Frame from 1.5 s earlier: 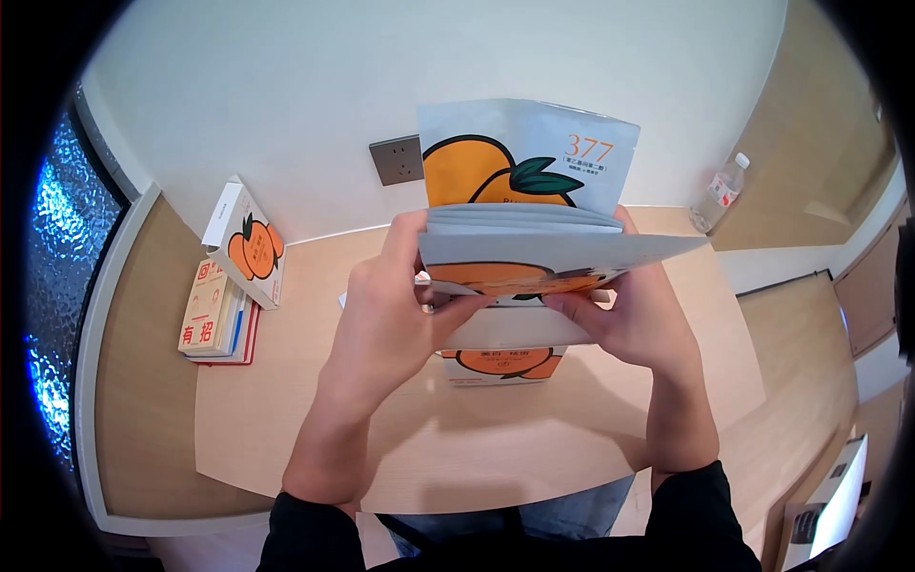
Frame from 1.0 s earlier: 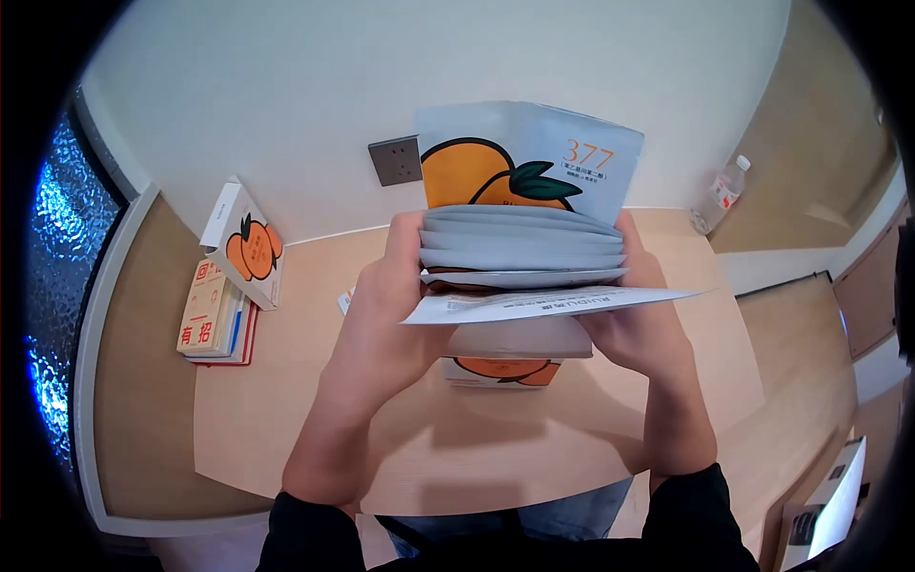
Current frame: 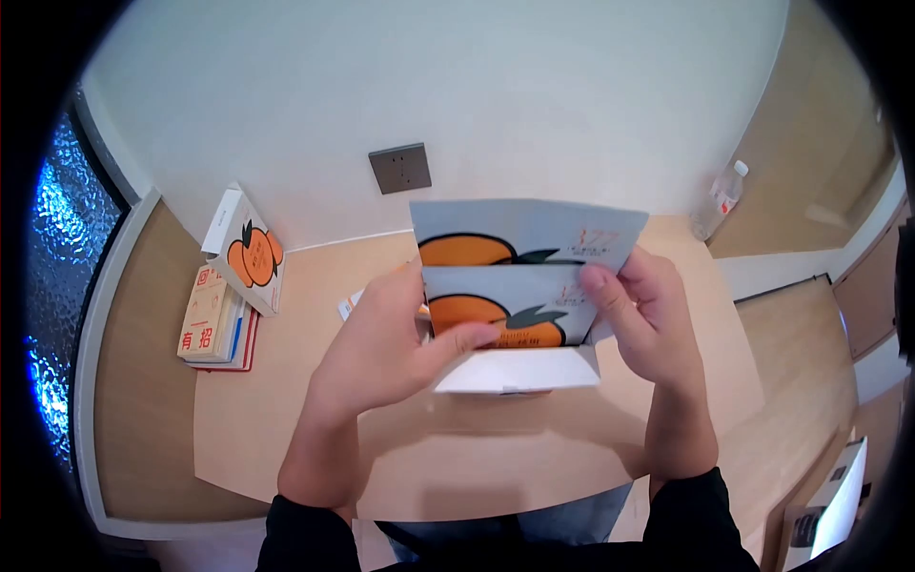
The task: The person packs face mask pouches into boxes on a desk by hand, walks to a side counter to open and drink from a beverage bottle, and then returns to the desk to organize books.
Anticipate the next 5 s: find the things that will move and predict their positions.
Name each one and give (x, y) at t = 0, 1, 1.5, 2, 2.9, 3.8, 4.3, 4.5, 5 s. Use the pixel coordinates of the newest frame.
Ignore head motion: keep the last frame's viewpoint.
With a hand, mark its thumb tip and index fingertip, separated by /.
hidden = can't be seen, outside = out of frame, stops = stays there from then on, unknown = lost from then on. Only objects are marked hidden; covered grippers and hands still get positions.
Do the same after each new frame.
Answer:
white face mask box with orange print: (512, 369) (510, 380) (514, 370) (513, 367) (516, 364) (529, 361) stops
stack of face mask pouches: (515, 275) (515, 320) (517, 313) (509, 304) (513, 294) (522, 292) (521, 303) (519, 314) (523, 317)
left hand: (498, 335)/(476, 279) (484, 384)/(475, 303) (485, 368)/(466, 288) (481, 369)/(473, 322) (495, 370)/(451, 314) (507, 367)/(472, 300) (505, 361)/(466, 289) (508, 370)/(479, 292) (503, 370)/(482, 282)
right hand: (585, 272)/(567, 260) (586, 301)/(577, 302) (594, 291)/(583, 276) (548, 331)/(553, 317) (560, 337)/(547, 323) (580, 289)/(572, 263) (573, 290)/(568, 280) (569, 300)/(564, 296) (566, 294)/(560, 289)

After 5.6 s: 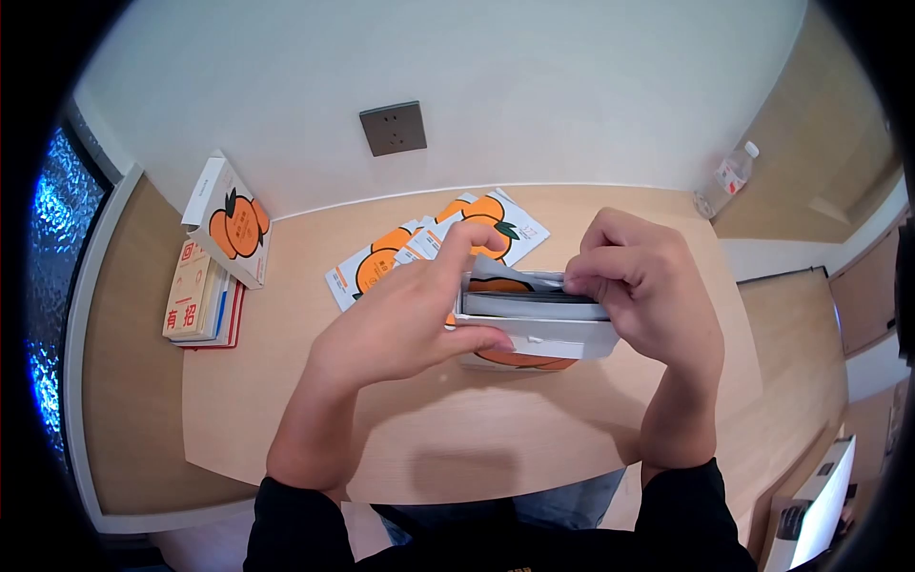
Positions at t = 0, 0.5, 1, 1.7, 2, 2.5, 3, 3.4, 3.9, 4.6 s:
white face mask box with orange print: (532, 337) (540, 336) (531, 358) (524, 353) (528, 350) (523, 350) (525, 355) (529, 358) (539, 353) (537, 324)
stack of face mask pouches: (526, 292) (532, 296) (530, 316) (527, 309) (516, 305) (508, 310) (503, 315) (503, 317) (544, 318) (541, 281)
left hand: (508, 348)/(485, 246) (520, 348)/(501, 270) (516, 369)/(502, 293) (502, 356)/(497, 281) (503, 358)/(498, 280) (503, 357)/(497, 278) (503, 355)/(498, 284) (504, 354)/(496, 287) (496, 352)/(483, 296) (470, 333)/(455, 276)
right hand: (590, 286)/(576, 281) (586, 288)/(579, 285) (569, 317)/(560, 325) (542, 305)/(550, 320) (536, 308)/(536, 297) (566, 328)/(550, 325) (554, 336)/(542, 338) (555, 337)/(545, 341) (624, 270)/(611, 230) (605, 330)/(621, 259)

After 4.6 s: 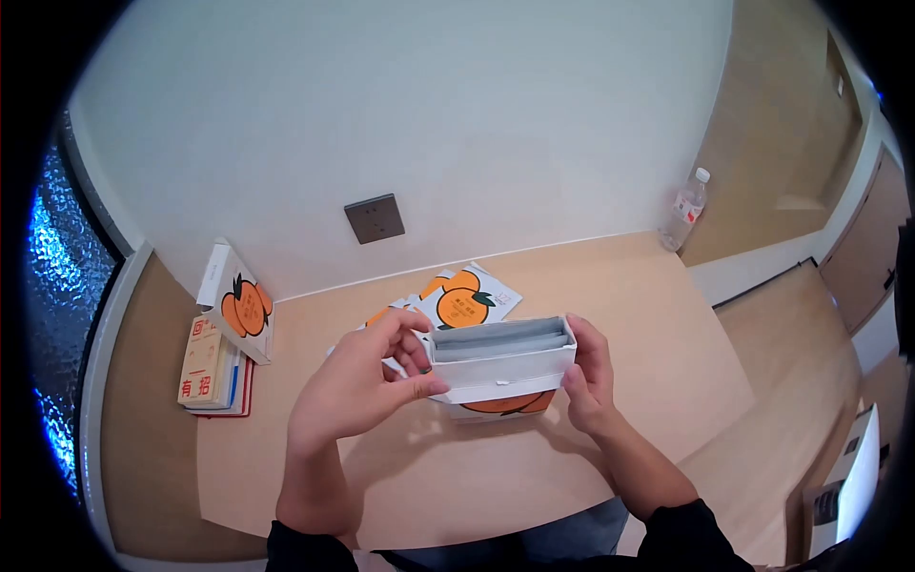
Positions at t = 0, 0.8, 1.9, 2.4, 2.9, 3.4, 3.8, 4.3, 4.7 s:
white face mask box with orange print: (502, 375) (494, 394) (516, 349) (496, 359) (496, 368) (570, 262) (577, 291) (586, 297) (586, 297)
left hand: (445, 387)/(431, 344) (459, 385)/(464, 337) (476, 398)/(471, 347) (478, 389)/(473, 337) (468, 395)/(453, 316) (452, 409)/(434, 352) (450, 409)/(429, 364) (365, 335)/(333, 315) (445, 343)/(415, 311)
right hand: (563, 373)/(571, 312) (571, 355)/(558, 335) (535, 382)/(530, 340) (525, 385)/(512, 318) (536, 389)/(535, 340) (613, 269)/(619, 253) (601, 329)/(600, 279) (541, 323)/(561, 297) (500, 324)/(531, 295)

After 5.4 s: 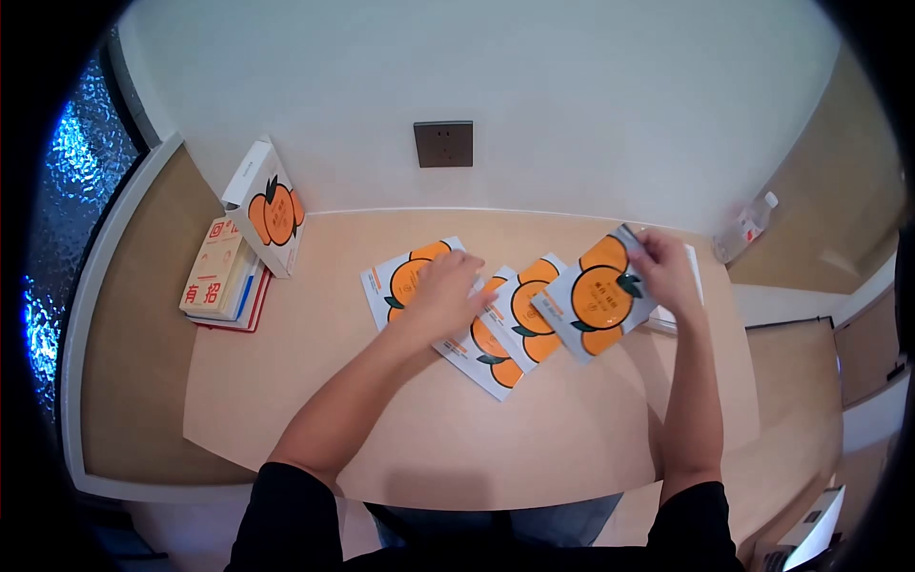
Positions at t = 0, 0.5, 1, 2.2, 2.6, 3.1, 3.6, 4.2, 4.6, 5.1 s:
face mask pouch with orange print: (600, 295) (526, 351) (457, 356) (483, 365) (490, 382) (482, 366) (489, 373) (514, 327) (539, 327) (539, 319)
face mask pouch with orange print: (530, 312) (530, 312) (507, 305) (495, 318) hidden hidden hidden hidden hidden hidden
face mask pouch with orange print: (490, 347) (490, 347) (490, 347) (503, 311) hidden hidden hidden hidden hidden hidden
face mask pouch with orange print: (407, 282) (407, 282) (407, 282) (407, 282) (409, 285) (449, 287) (515, 327) hidden hidden hidden
left hand: (496, 303)/(476, 259) (508, 352)/(512, 334) (449, 360)/(434, 317) (466, 371)/(451, 334) (471, 388)/(477, 373) (466, 369)/(452, 328) (475, 383)/(467, 344) (504, 338)/(488, 310) (502, 336)/(489, 304) (252, 200)/(215, 195)
right hand: (631, 252)/(628, 249) (580, 265)/(594, 287) (547, 290)/(561, 279) (529, 319)/(535, 306) (440, 273)/(452, 249) (497, 261)/(487, 242) (545, 257)/(515, 229) (534, 346)/(544, 317) (536, 349)/(535, 330) (544, 349)/(538, 340)

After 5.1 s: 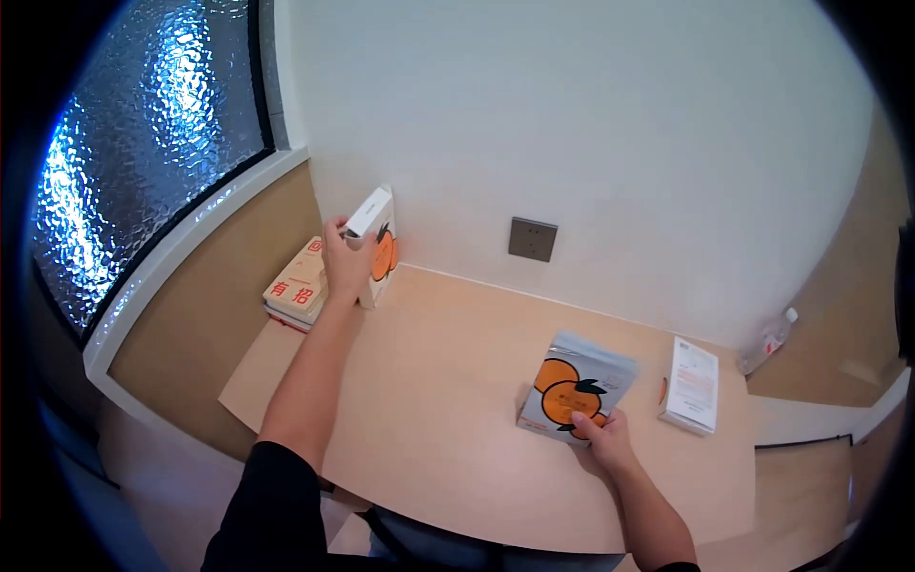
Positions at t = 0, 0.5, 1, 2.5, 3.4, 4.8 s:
white face mask box with orange print: (376, 247) (538, 342) (584, 386) (583, 397) (584, 390) (573, 389)
face mask pouch with orange print: (576, 390) (620, 382) (739, 301) (646, 300) (669, 301) (631, 303)
left hand: (371, 235)/(340, 218) (523, 313)/(515, 270) (539, 374)/(562, 373) (530, 363)/(547, 367) (528, 361)/(543, 366) (550, 363)/(551, 334)
right hand: (575, 415)/(572, 409) (619, 400)/(620, 391) (730, 323)/(729, 299) (646, 327)/(639, 314) (658, 322)/(653, 305) (630, 330)/(627, 319)

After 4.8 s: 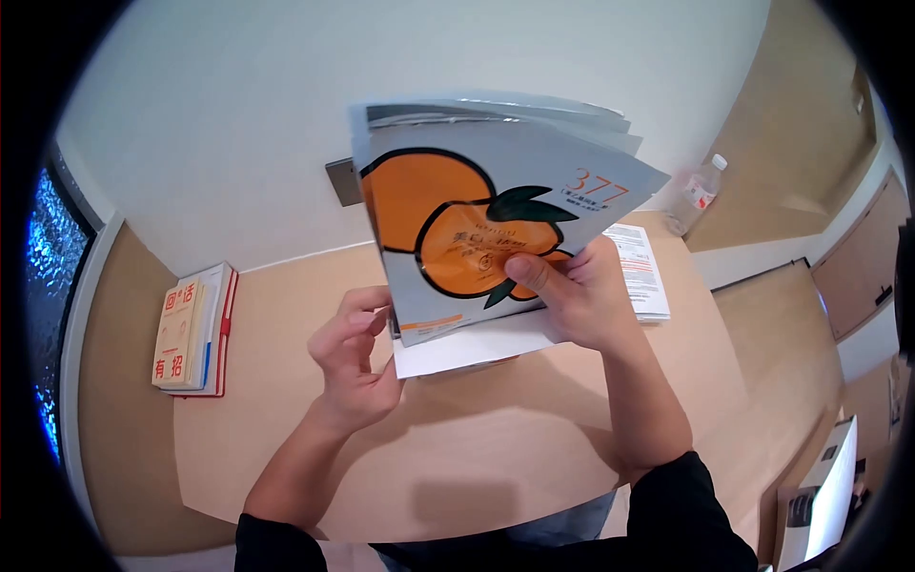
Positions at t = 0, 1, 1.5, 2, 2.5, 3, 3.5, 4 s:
face mask pouch with orange print: (493, 222) (483, 226) (487, 222) (483, 232) (477, 240) (454, 254) (476, 276) hidden
left hand: (414, 348)/(382, 324) (401, 341)/(415, 315) (392, 344)/(432, 323) (394, 345)/(429, 324) (397, 341)/(424, 324) (391, 340)/(420, 324) (391, 347)/(414, 323) (391, 352)/(416, 306)
right hand: (505, 263)/(498, 245) (507, 261)/(502, 246) (507, 258)/(506, 249) (510, 267)/(502, 252) (497, 274)/(499, 249) (488, 279)/(491, 218) (493, 285)/(515, 193) (499, 295)/(507, 236)

